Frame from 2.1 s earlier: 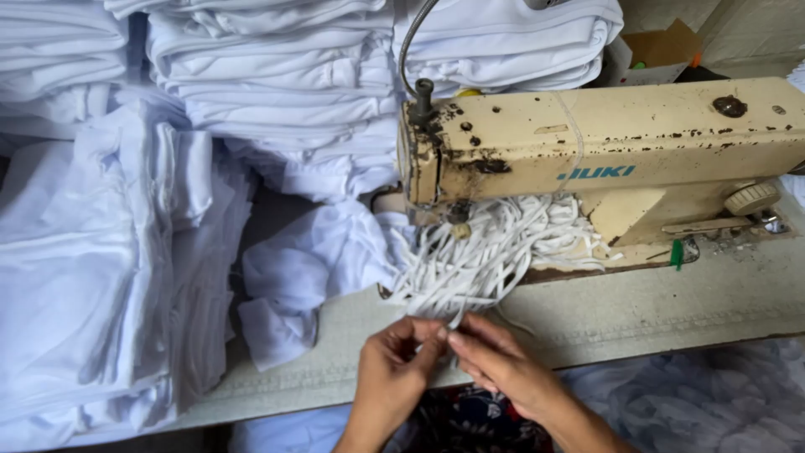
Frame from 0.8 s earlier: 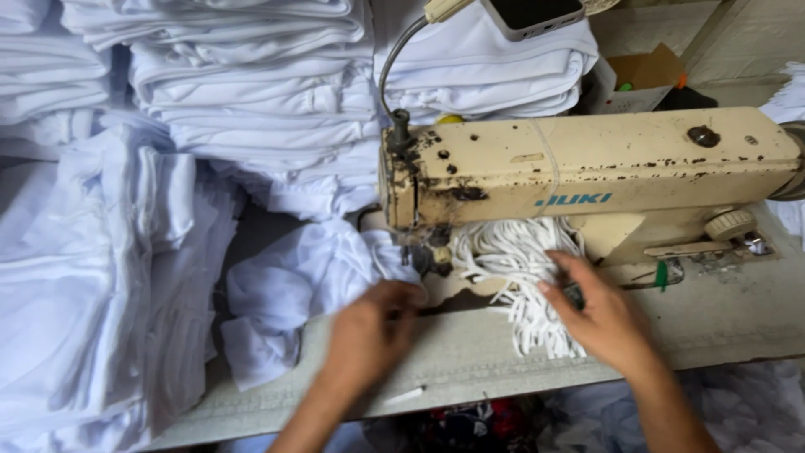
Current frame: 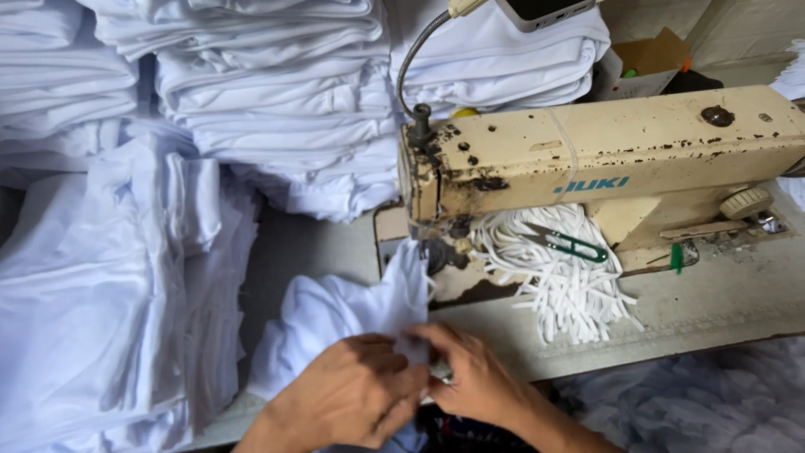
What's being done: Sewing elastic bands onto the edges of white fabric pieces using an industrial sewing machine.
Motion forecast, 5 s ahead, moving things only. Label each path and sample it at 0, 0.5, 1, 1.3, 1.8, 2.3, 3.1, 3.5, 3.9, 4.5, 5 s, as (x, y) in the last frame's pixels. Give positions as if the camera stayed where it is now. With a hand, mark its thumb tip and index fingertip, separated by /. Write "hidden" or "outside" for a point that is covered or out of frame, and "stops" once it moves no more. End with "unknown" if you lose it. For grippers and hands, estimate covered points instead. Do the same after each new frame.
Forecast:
white fabric piece: (340, 325) (333, 335) (366, 351) (365, 349) (355, 323) (353, 298) (355, 320) (368, 342) (357, 316) (356, 288) (352, 309)
left hand: (422, 392)/(414, 380) (401, 297)/(414, 281) (438, 413)/(457, 394) (453, 407)/(433, 398) (417, 324)/(434, 304) (375, 266)/(391, 252) (434, 353)/(420, 348) (446, 418)/(452, 403) (420, 330)/(438, 308) (372, 306)/(377, 280) (430, 305)/(435, 290)
right hand: (422, 378)/(413, 332) (429, 388)/(431, 397) (460, 381)/(455, 332) (458, 390)/(443, 379) (450, 381)/(442, 382) (433, 298)/(427, 299) (453, 379)/(458, 388) (456, 386)/(443, 378) (447, 373)/(438, 373) (429, 294)/(410, 278) (416, 383)/(425, 379)

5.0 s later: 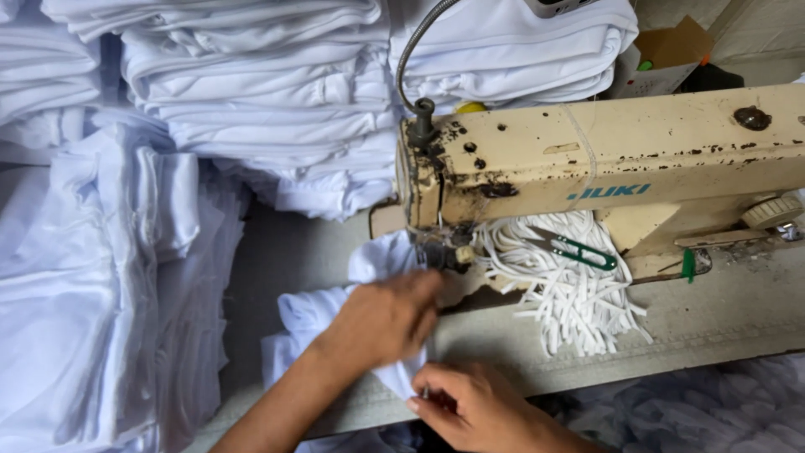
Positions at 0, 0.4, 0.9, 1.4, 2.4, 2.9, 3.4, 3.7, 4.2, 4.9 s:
white fabric piece: (346, 315) (372, 346) (356, 323) (347, 291) (366, 332) (358, 319) (348, 303) (364, 320) (355, 306) (354, 307)
left hand: (430, 317)/(435, 300) (445, 434)/(452, 408) (414, 346)/(434, 322) (392, 297)/(393, 284) (425, 351)/(440, 320) (420, 326)/(427, 296) (378, 368)/(394, 348) (434, 372)/(417, 367) (412, 313)/(424, 285) (411, 329)/(427, 300)
right hand: (414, 400)/(422, 395) (457, 391)/(452, 336) (446, 403)/(439, 402) (430, 316)/(429, 319) (444, 427)/(446, 429) (434, 381)/(426, 372) (435, 317)/(415, 306) (440, 411)/(434, 408) (434, 361)/(429, 364) (433, 395)/(429, 388)

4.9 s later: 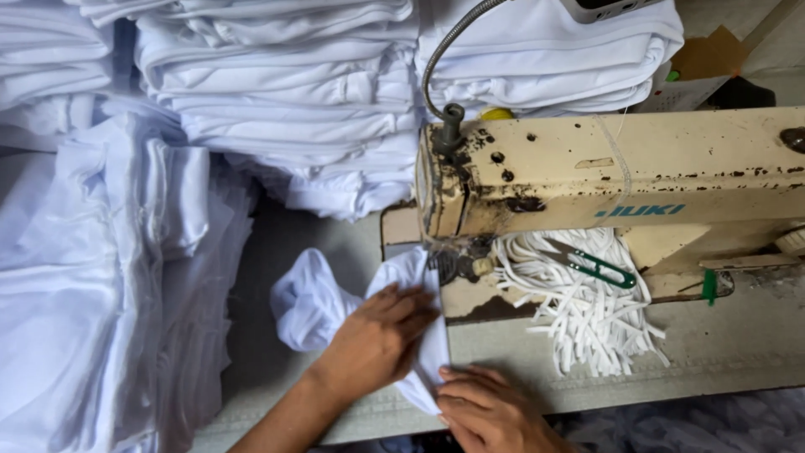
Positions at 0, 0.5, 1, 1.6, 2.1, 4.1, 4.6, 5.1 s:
white fabric piece: (362, 312) (345, 256) stops
left hand: (422, 339)/(439, 311) (383, 259)/(403, 244) outside outside outside outside outside outside
right hand: (442, 410)/(438, 403) (402, 340)/(389, 304) (416, 435)/(408, 421) (430, 407)/(422, 395) outside/(393, 441) unknown

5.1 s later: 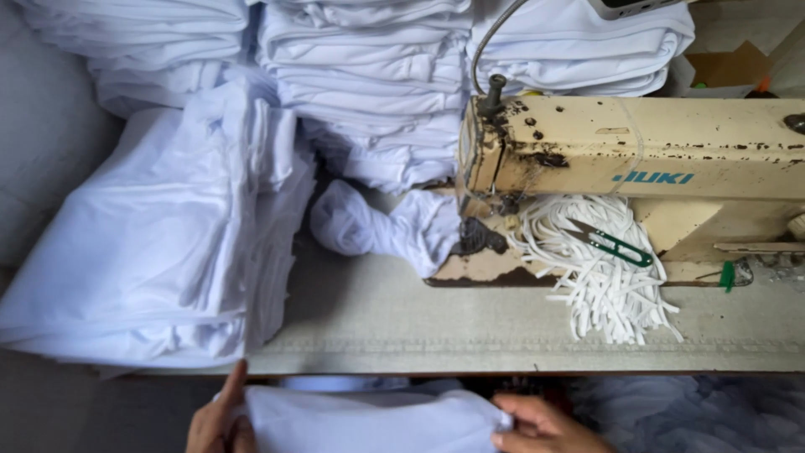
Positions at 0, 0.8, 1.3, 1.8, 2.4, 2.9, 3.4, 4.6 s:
white fabric piece: (375, 422) (477, 340) (467, 316) stops
white elastic band: hidden hidden (546, 243) (543, 243) (451, 340) (445, 306) (459, 357) (462, 319)
left hand: (241, 423)/(237, 371) (452, 257)/(451, 254) (432, 219)/(437, 211) (463, 284)/(475, 262) (341, 359)/(352, 347) (303, 307)/(310, 306) (453, 331)/(458, 298) (459, 258)/(456, 256)
right hand: (501, 439)/(496, 399) (480, 255)/(492, 259) (552, 253)/(553, 243) (551, 253)/(540, 249) (567, 332)/(563, 332) (578, 294)/(572, 283) (458, 330)/(463, 327) (466, 270)/(464, 266)

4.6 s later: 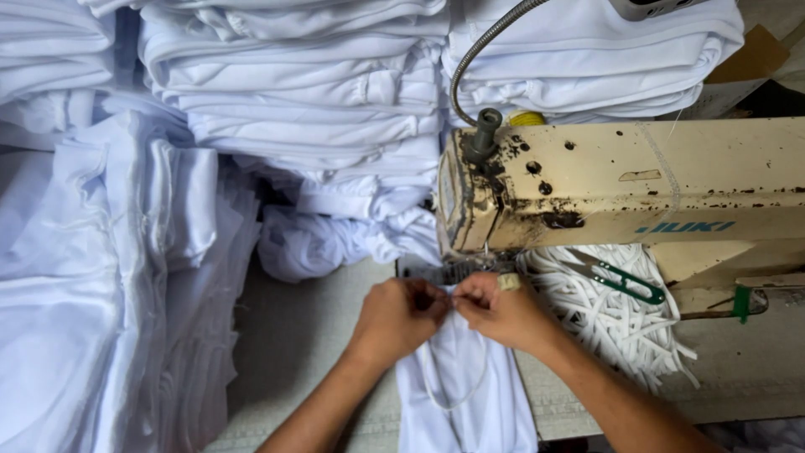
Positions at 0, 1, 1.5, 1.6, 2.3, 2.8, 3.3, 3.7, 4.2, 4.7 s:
white fabric piece: (463, 375) (464, 364) (465, 377) (465, 380) (419, 378) (412, 371) (424, 363) (395, 375) (368, 386) (374, 393)
green thread snips: (619, 277) (619, 277) (619, 277) (619, 277) (533, 278) (477, 278) (516, 278) (554, 277) stops
white elastic band: (453, 377) (455, 334) hidden hidden hidden hidden (443, 314) hidden hidden hidden
left hand: (446, 305)/(442, 299) (434, 299)/(442, 283) (482, 318)/(461, 265) (487, 318)/(459, 269) (444, 310)/(447, 292) (443, 305)/(461, 295) (417, 415)/(416, 382) (319, 421)/(332, 401) (468, 396)/(453, 392) outside
right hand: (453, 307)/(451, 300) (484, 284)/(457, 277) (726, 270)/(742, 278) (773, 286)/(757, 275) (608, 264)/(599, 251) (484, 292)/(492, 288) (508, 329)/(513, 285) (449, 424)/(475, 421) outside outside/(461, 451)

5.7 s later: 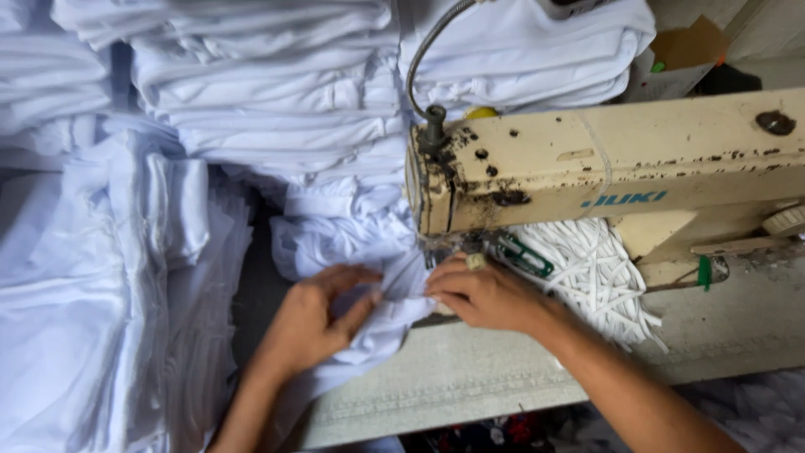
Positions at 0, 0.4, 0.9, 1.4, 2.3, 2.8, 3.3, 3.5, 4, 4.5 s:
white fabric piece: (358, 330) (349, 347) (370, 363) (364, 350) (347, 342) (375, 360) (360, 355) (355, 346) (346, 325) (351, 353)
left hand: (377, 299)/(381, 284) (452, 330)/(442, 305) (450, 441)/(466, 425) (423, 355)/(448, 328) (458, 391)/(437, 373) (444, 433)/(465, 424) (418, 360)/(449, 332) (421, 340)/(441, 320) (395, 356)/(383, 360) (419, 358)/(442, 330)
right hand: (437, 298)/(422, 293) (430, 419)/(443, 416) (466, 410)/(455, 369) (461, 409)/(451, 408) (427, 413)/(415, 416) (467, 402)/(469, 337) (449, 425)/(443, 410) (451, 390)/(442, 384) (448, 309)/(425, 282) (455, 442)/(453, 435)

